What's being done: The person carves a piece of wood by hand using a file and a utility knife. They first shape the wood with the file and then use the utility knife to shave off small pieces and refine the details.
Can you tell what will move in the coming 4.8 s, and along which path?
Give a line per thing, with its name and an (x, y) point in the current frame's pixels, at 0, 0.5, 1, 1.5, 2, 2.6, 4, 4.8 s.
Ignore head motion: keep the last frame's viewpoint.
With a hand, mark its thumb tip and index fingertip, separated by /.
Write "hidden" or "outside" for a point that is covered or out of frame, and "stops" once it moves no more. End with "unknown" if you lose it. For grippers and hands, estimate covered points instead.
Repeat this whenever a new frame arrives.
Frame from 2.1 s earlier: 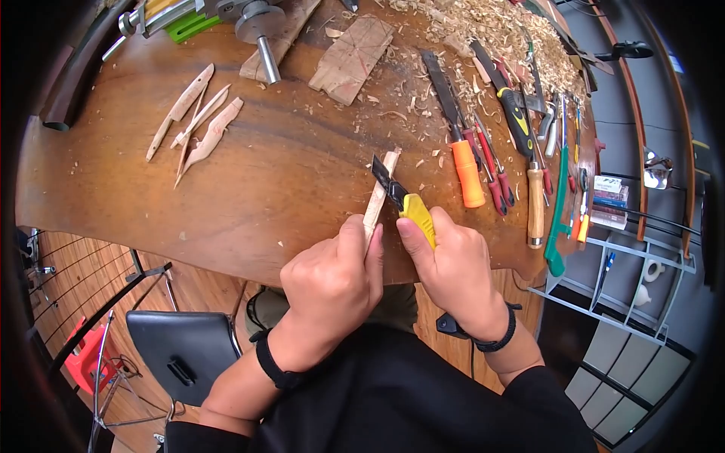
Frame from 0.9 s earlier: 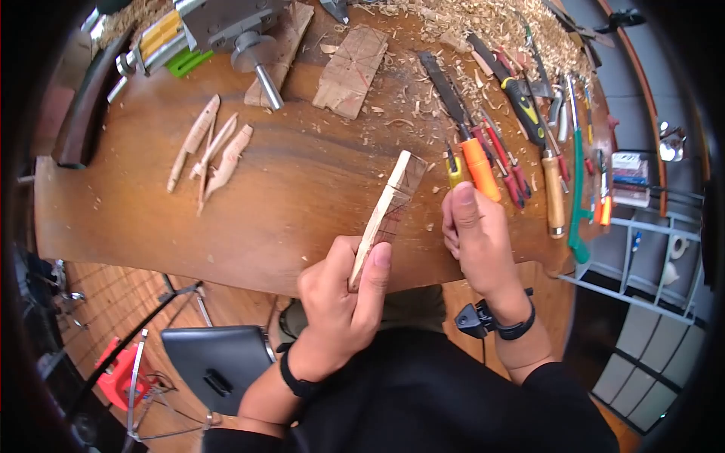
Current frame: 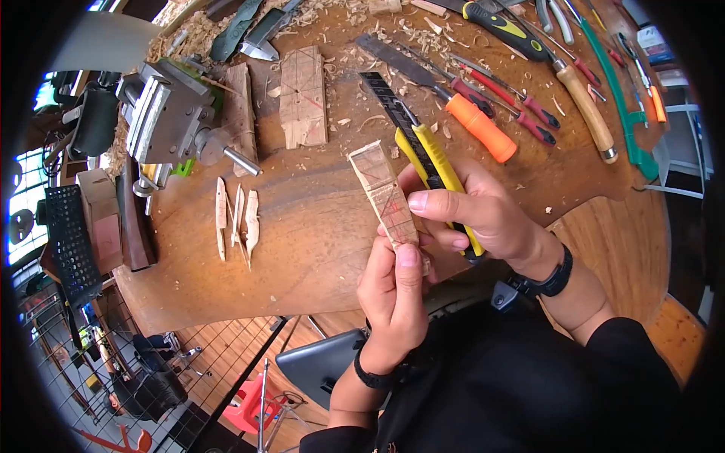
marked wooden strip: (387, 204) (395, 211) (406, 209) (410, 209) (409, 212) (408, 212) (368, 218) (383, 215)
yellow utility knife: (427, 162) (431, 161) (436, 163) (443, 159) (438, 161) (433, 165) (455, 180) (446, 230)
left hand: (404, 245)/(425, 235) (395, 257)/(420, 234) (412, 253)/(430, 242) (441, 250)/(431, 248) (453, 247)/(431, 242) (439, 255)/(430, 245) (385, 242)/(371, 227) (390, 236)/(380, 229)
right hand: (414, 197)/(395, 197) (416, 192)/(397, 192) (420, 181)/(397, 177) (423, 190)/(403, 173) (416, 205)/(403, 186) (414, 218)/(402, 192) (445, 193)/(448, 196) (432, 253)/(476, 231)

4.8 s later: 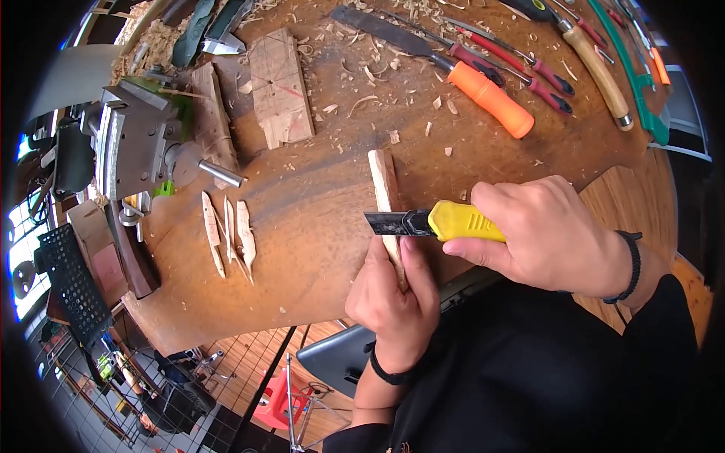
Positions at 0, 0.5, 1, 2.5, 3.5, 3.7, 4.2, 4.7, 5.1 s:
marked wooden strip: (389, 211) (392, 222) (394, 222) (414, 222) (406, 210) (402, 209) (405, 226) (404, 224) (414, 223)
yellow utility knife: (462, 222) (447, 210) (475, 214) (470, 214) (477, 233) (467, 226) (466, 217) (474, 216) (475, 190)
left hand: (399, 235)/(387, 227) (412, 232)/(389, 218) (413, 234)/(394, 221) (424, 231)/(391, 211) (424, 234)/(389, 216) (419, 234)/(392, 220) (423, 231)/(393, 215) (426, 233)/(394, 214) (430, 236)/(399, 216)
right hand: (450, 252)/(496, 219) (437, 241)/(488, 205) (460, 228)/(508, 203) (458, 243)/(507, 214) (464, 260)/(508, 230) (453, 251)/(501, 222) (456, 244)/(502, 219) (460, 229)/(508, 208) (460, 212)/(506, 190)

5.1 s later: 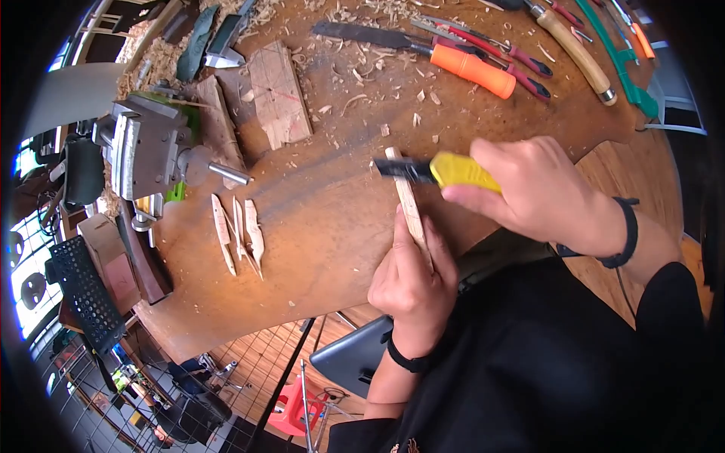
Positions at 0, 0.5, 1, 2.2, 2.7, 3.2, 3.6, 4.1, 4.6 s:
marked wooden strip: (409, 208) (409, 207) (406, 207) (407, 214) (366, 224) (366, 225) (379, 221) stops
yellow utility knife: (462, 172) (454, 177) (448, 178) (461, 188) (450, 206) (448, 203) stops
left hand: (425, 220)/(395, 203) (426, 219)/(394, 200) (424, 217)/(392, 198) (426, 225)/(396, 207) (350, 252)/(375, 223) (352, 256)/(373, 224) (377, 244)/(369, 214) (406, 238)/(354, 217) (405, 225)/(359, 211)
right hand: (449, 192)/(493, 170) (442, 204)/(488, 178) (437, 202)/(483, 180) (448, 214)/(491, 190) (435, 233)/(479, 208) unknown

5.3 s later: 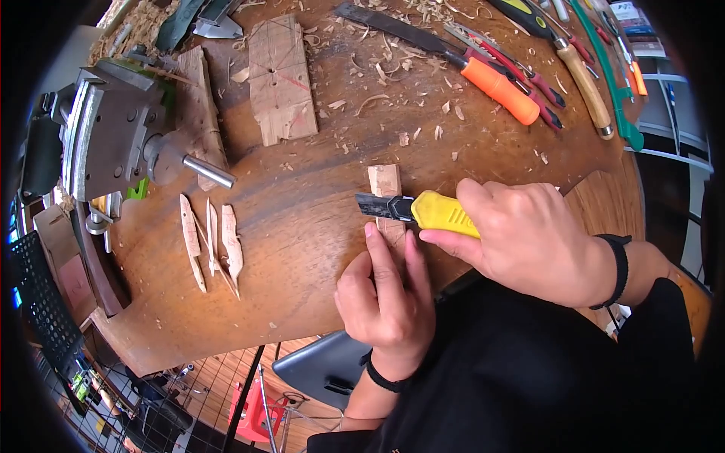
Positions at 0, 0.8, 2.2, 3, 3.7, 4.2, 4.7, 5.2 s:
yellow utility knife: (444, 215) (456, 214) (441, 205) (461, 207) (439, 201) stops
right hand: (432, 242)/(484, 213) (441, 237)/(490, 213) (432, 228)/(480, 201) (443, 229)/(487, 206) (427, 227)/(470, 199) (428, 226)/(472, 199) (428, 225)/(472, 198) (418, 225)/(463, 197)

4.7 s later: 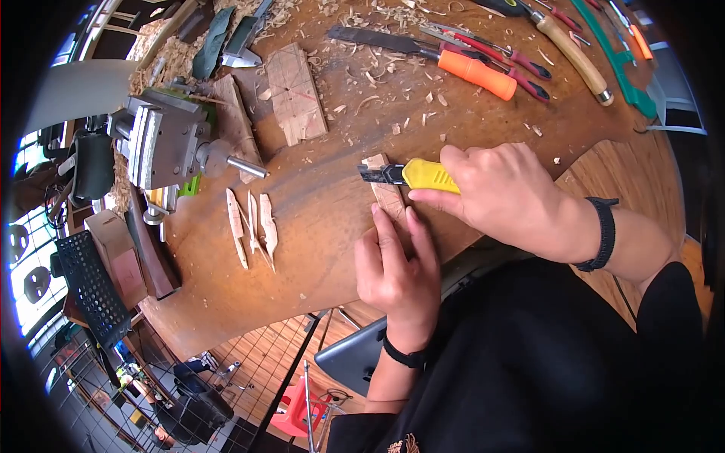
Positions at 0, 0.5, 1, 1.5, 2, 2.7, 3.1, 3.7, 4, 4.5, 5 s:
yellow utility knife: (432, 177) (427, 178) (444, 177) (429, 172) (461, 162) (466, 177) (464, 167) (461, 167) (445, 164) stops
right hand: (424, 199)/(464, 173) (415, 199)/(456, 173) (434, 200)/(476, 174) (415, 191)/(461, 176) (432, 147)/(494, 194) (452, 202)/(488, 175) (451, 191)/(484, 167) (445, 190)/(479, 165) (435, 191)/(472, 163) (439, 192)/(477, 166) (432, 193)/(473, 169)

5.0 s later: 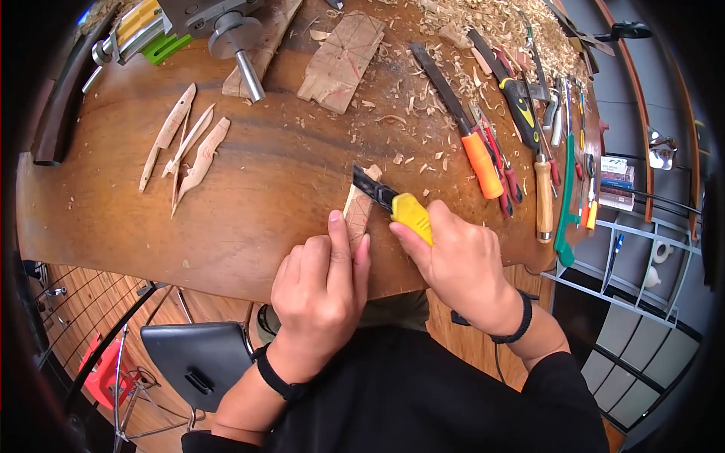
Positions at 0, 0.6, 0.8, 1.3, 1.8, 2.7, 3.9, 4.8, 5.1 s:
marked wooden strip: (357, 217) (356, 217) (353, 213) (351, 219) (353, 221) (357, 220) (360, 218) (361, 228) (371, 227)
yellow utility knife: (413, 217) (415, 222) (403, 212) (403, 203) (424, 228) (416, 223) (423, 238) (441, 186) (422, 168)
left hand: (358, 241)/(335, 210) (354, 241)/(337, 209) (357, 242)/(333, 210) (355, 241)/(333, 210) (357, 241)/(334, 212) (358, 243)/(335, 212) (357, 244)/(342, 210) (363, 249)/(348, 218) (357, 247)/(357, 214)
right hand: (391, 233)/(435, 233) (390, 234)/(433, 235) (383, 226)/(427, 228) (405, 204)/(426, 247) (402, 240)/(435, 243) (391, 236)/(437, 238) (398, 247)/(440, 251) (415, 205)/(421, 201) (402, 196)/(407, 181)

